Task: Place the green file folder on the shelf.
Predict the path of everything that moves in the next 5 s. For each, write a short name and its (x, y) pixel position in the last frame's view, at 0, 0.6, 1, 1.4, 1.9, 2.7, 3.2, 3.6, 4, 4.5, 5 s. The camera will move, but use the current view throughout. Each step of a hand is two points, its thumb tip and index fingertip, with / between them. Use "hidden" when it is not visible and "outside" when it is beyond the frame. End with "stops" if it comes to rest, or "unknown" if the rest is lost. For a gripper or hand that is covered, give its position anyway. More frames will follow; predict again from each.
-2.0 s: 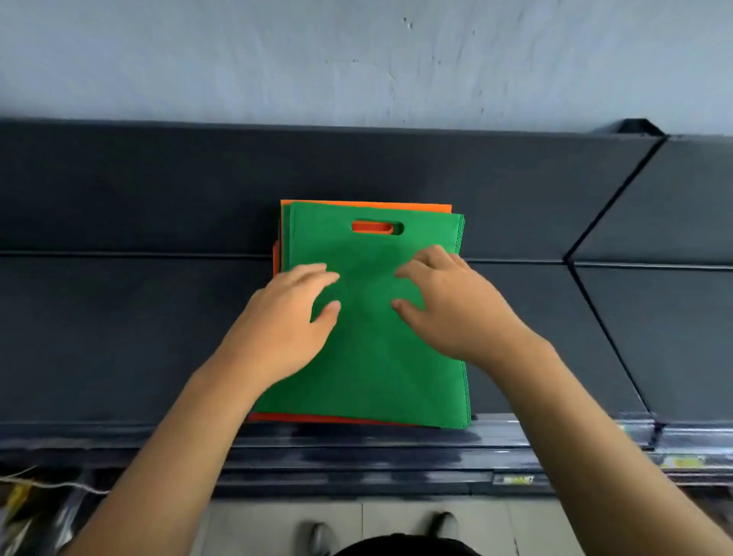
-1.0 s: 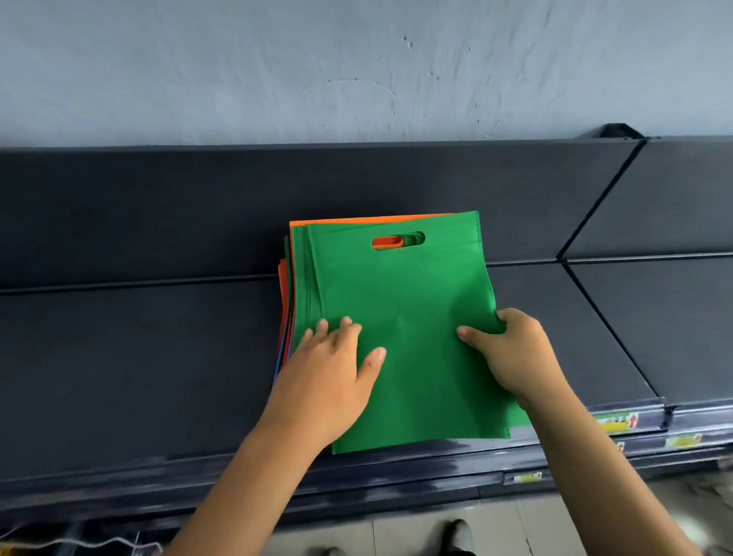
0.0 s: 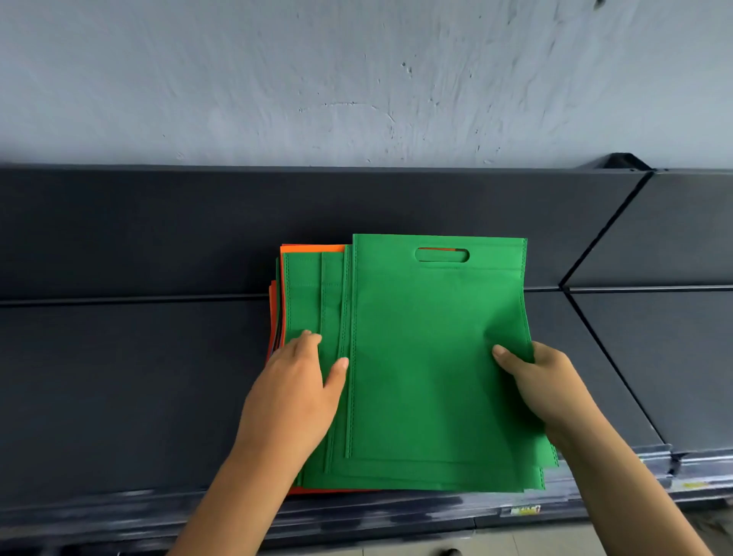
green fabric file folders: (433, 360) (424, 371) (430, 370) (446, 373) (448, 391) outside outside outside outside outside outside
left hand: (345, 355)/(314, 326) (330, 360)/(292, 357) (343, 358)/(330, 335) (335, 364)/(330, 333) (393, 368)/(362, 322) (670, 401)/(672, 397) outside outside outside outside outside
right hand: (498, 346)/(491, 351) (489, 362)/(482, 368) (487, 360)/(485, 363) (504, 365)/(497, 364) (502, 390)/(501, 370) outside outside outside outside outside outside

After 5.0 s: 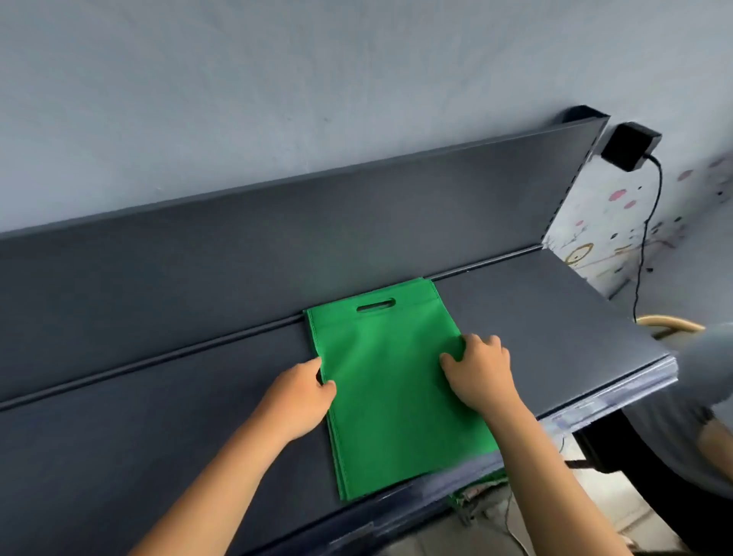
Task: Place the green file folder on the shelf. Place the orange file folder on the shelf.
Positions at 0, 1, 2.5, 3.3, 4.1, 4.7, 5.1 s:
green fabric file folders: (395, 384) (394, 364) stops
left hand: (331, 378)/(319, 349) outside unknown
right hand: (446, 355)/(463, 349) (62, 480)/(79, 444) outside outside outside outside outside

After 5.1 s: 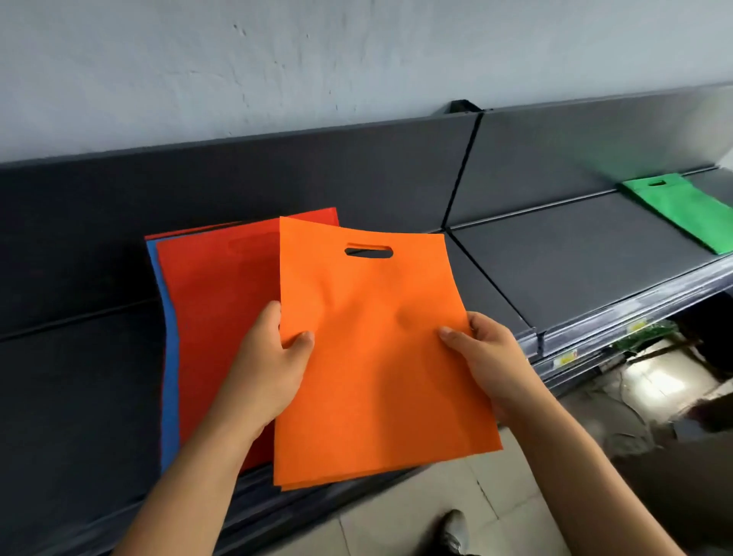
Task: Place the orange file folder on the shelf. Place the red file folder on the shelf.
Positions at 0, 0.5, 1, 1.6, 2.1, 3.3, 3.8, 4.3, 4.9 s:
orange fabric file folders: (376, 350) (568, 364) outside outside (701, 252) (637, 234) stops
left hand: (307, 328)/(308, 324) (527, 325)/(527, 322) outside outside (675, 212)/(668, 196) (625, 221)/(613, 213) (609, 229)/(600, 223) (584, 403)/(584, 382) (495, 543)/(481, 514)
right hand: (443, 325)/(439, 321) (636, 344)/(626, 339) outside outside outside (671, 210)/(671, 211) (621, 212)/(606, 206) (581, 313)/(569, 306) (481, 369)/(465, 362)

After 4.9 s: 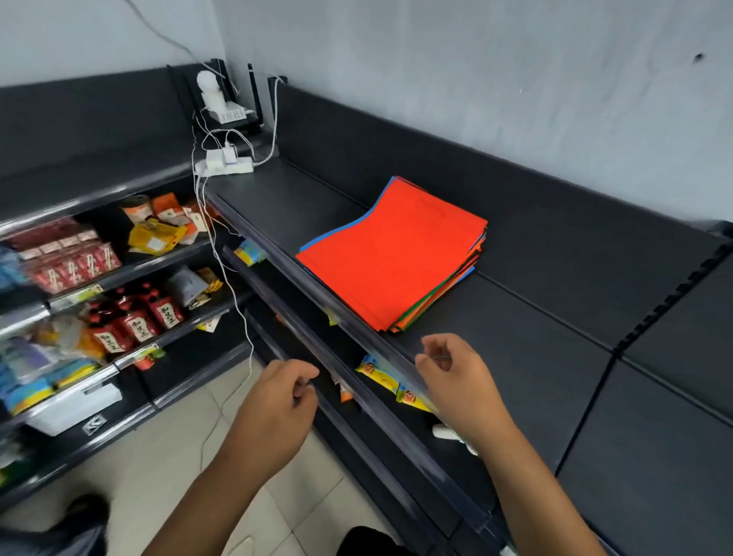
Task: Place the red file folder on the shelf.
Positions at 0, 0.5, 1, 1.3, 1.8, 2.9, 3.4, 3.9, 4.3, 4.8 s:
red fabric file folders: (395, 252) (392, 265) (398, 275) (406, 285) (392, 290) (510, 412) outside outside outside outside
left hand: (308, 387)/(320, 372) (316, 272)/(327, 262) (361, 234)/(366, 217) (370, 227)/(375, 217) (372, 226)/(378, 213) (493, 331)/(506, 328) (653, 453)/(673, 460) (709, 432)/(722, 437) (711, 457)/(721, 455) outside/(720, 452)
right hand: (422, 355)/(421, 343) (448, 271)/(452, 289) (451, 252)/(450, 278) (456, 274)/(453, 281) (440, 277)/(445, 274) (599, 474)/(578, 472) outside outside outside outside

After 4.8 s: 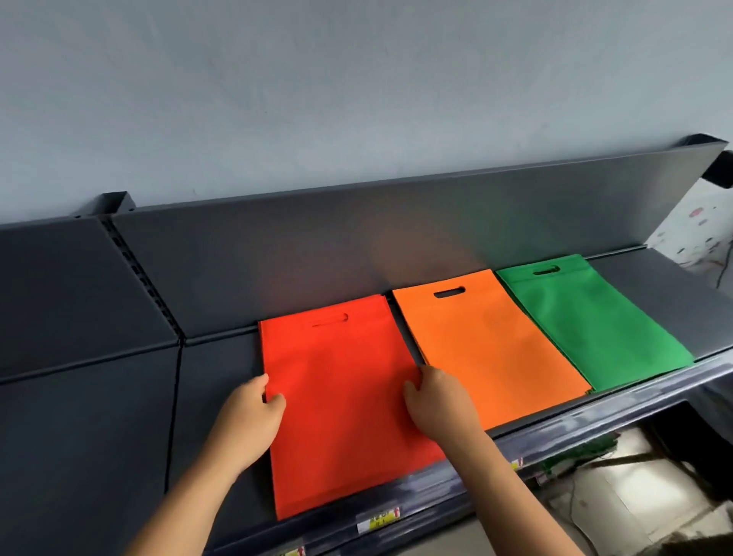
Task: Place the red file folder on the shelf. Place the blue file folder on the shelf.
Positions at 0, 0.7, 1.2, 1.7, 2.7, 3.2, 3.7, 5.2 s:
red fabric file folders: (344, 399) (357, 392) (412, 372) stops
left hand: (277, 388)/(262, 365) (313, 393)/(297, 365) (310, 395)/(292, 368) (154, 466)/(157, 436) outside outside outside outside
right hand: (410, 381)/(417, 392) (417, 387)/(435, 378) (413, 392)/(431, 359) (303, 431)/(306, 398) outside outside outside outside

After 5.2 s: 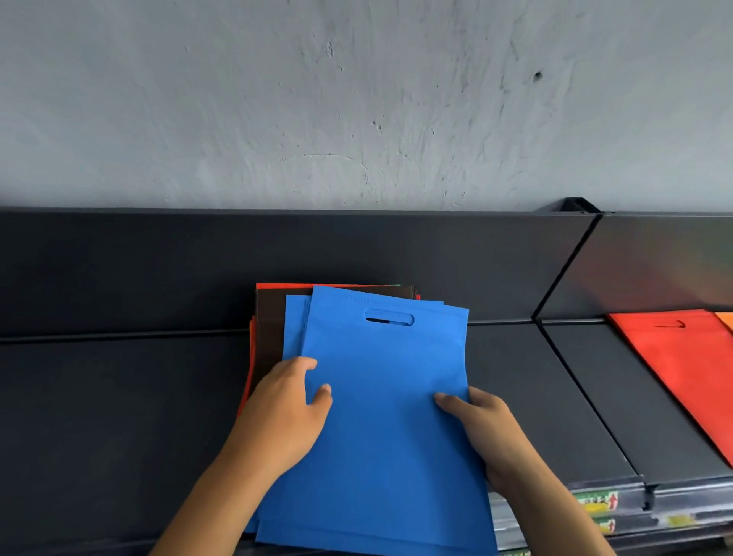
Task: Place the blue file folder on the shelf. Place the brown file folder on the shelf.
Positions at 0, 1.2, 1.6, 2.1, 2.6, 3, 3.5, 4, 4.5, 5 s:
blue fabric file folders: (384, 422) (433, 442) (542, 420) (587, 403) (607, 402) (605, 398) (633, 393) stops
brown fabric file folders: (270, 332) (270, 332) (270, 332) (270, 332) (270, 332) (270, 332) (270, 332) (270, 332) (352, 409) (371, 404)
left hand: (326, 377)/(312, 348) (380, 381)/(381, 369) (514, 370)/(519, 352) (573, 378)/(563, 369) (608, 381)/(573, 361) (611, 374)/(577, 356) (472, 354)/(477, 342) (296, 370)/(297, 349) (303, 395)/(298, 364) (308, 384)/(305, 364)
right hand: (439, 397)/(430, 401) (512, 407)/(507, 401) (612, 380)/(607, 374) (647, 371)/(645, 366) (675, 380)/(671, 368) (683, 376)/(690, 357) (551, 346)/(546, 333) (420, 363)/(426, 357) (403, 373)/(415, 391) (431, 373)/(419, 377)

